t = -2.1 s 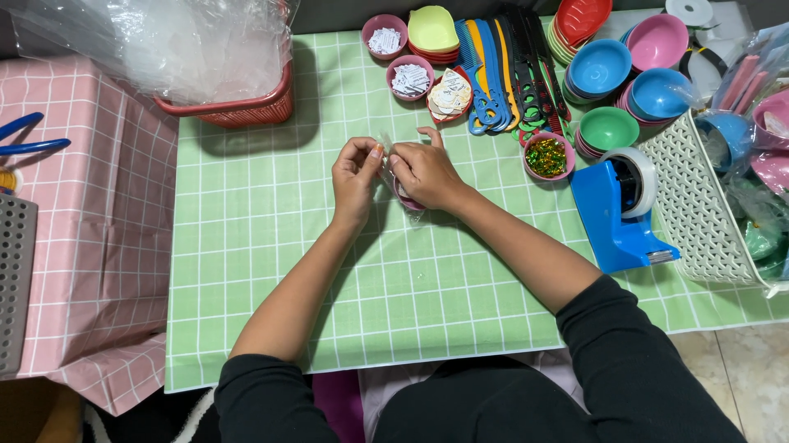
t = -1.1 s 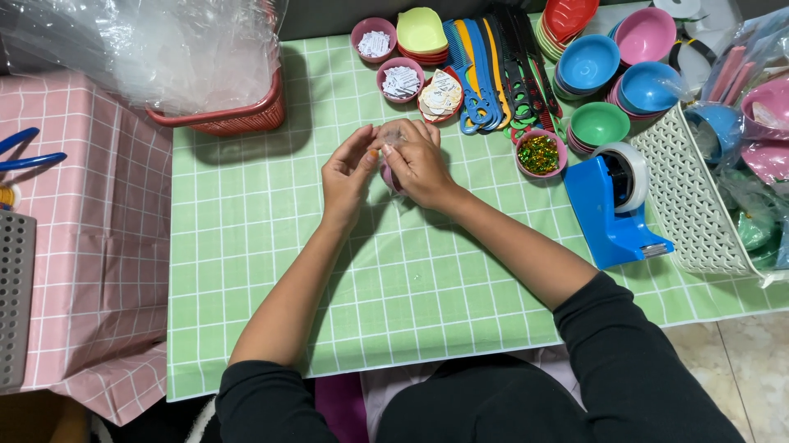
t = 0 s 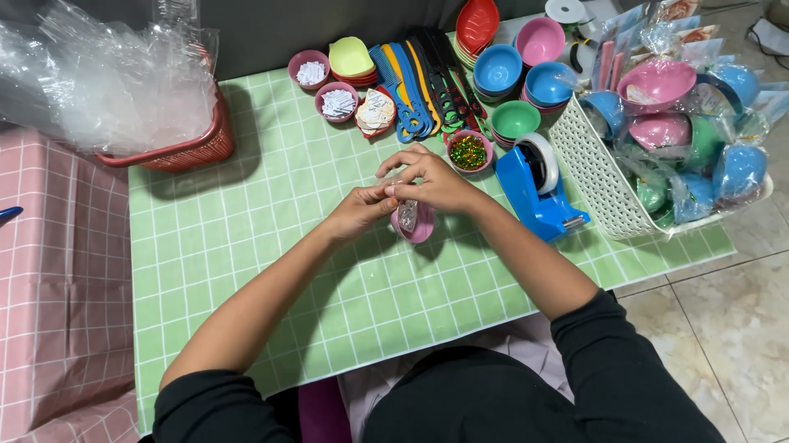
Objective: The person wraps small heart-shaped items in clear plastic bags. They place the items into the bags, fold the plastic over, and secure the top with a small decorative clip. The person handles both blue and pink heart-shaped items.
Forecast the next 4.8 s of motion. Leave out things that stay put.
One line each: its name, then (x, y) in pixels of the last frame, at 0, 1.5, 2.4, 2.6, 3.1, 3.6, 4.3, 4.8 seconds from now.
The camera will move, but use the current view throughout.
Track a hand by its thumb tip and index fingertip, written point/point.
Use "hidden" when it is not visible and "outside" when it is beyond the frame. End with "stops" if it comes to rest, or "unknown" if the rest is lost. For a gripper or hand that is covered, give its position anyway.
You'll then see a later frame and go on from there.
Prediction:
small pink bowl with heart tag in clear bag: (413, 221) (406, 210) (414, 199) stops
gold twist tie: hidden hidden hidden (442, 141) (410, 172) (412, 176) (409, 179) (403, 179)
left hand: (402, 199)/(408, 197) (399, 183)/(416, 180) (402, 176)/(413, 172) (404, 177)/(412, 170) (408, 175)/(409, 166) stops
right hand: (388, 193)/(383, 193) (468, 146)/(465, 141) (465, 134)/(458, 130) (444, 144)/(438, 139) (409, 167)/(412, 158) (410, 168)/(412, 160) (412, 167)/(415, 162) (403, 173)/(408, 168)

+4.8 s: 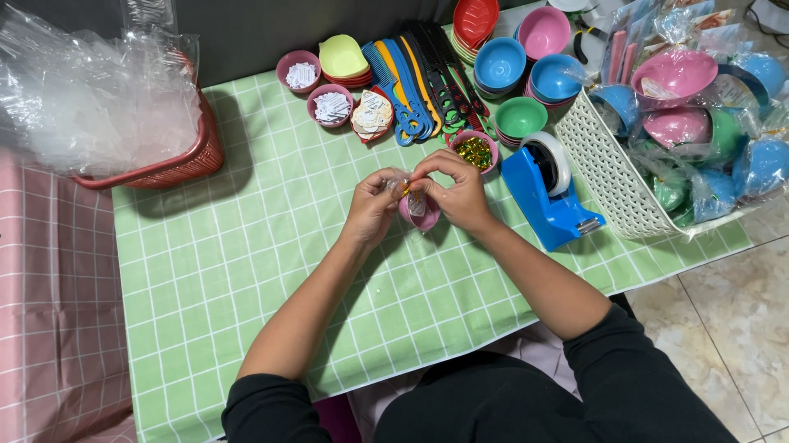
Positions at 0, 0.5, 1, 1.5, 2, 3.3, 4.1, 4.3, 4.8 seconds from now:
small pink bowl with heart tag in clear bag: (419, 208) (421, 210) (421, 223) (422, 222) (419, 219) (407, 225) (407, 196) (407, 188) (413, 188)
left hand: (408, 180)/(406, 174) (409, 185)/(407, 184) (411, 193)/(414, 194) (413, 193)/(416, 191) (408, 188)/(414, 187) (415, 205)/(402, 177) (403, 177)/(399, 170) stops
right hand: (406, 184)/(410, 178) (417, 176)/(418, 180) (426, 181)/(421, 193) (430, 177)/(423, 187) (425, 175)/(419, 185) (408, 206)/(400, 193) (414, 178)/(410, 181) stops

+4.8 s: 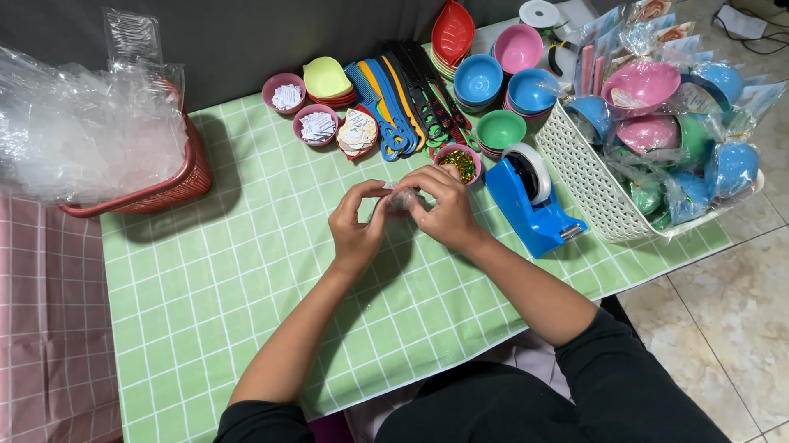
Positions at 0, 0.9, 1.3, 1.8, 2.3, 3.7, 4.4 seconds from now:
small pink bowl with heart tag in clear bag: (398, 202) (389, 213) (388, 229) (388, 219) (400, 221) (403, 232) (405, 230)
gold twist tie: hidden hidden hidden hidden (396, 192) (393, 206) (389, 207)
left hand: (388, 196)/(385, 187) (387, 191)/(381, 179) (388, 199)/(389, 199) (381, 190)/(381, 187) (398, 202)/(397, 200) (376, 186)/(376, 190) (345, 236)/(336, 221)
right hand: (402, 190)/(397, 191) (394, 191)/(392, 184) (392, 200)/(391, 199) (395, 192)/(397, 192) (398, 185)/(400, 180) (392, 192)/(399, 186) (404, 211)/(398, 185)

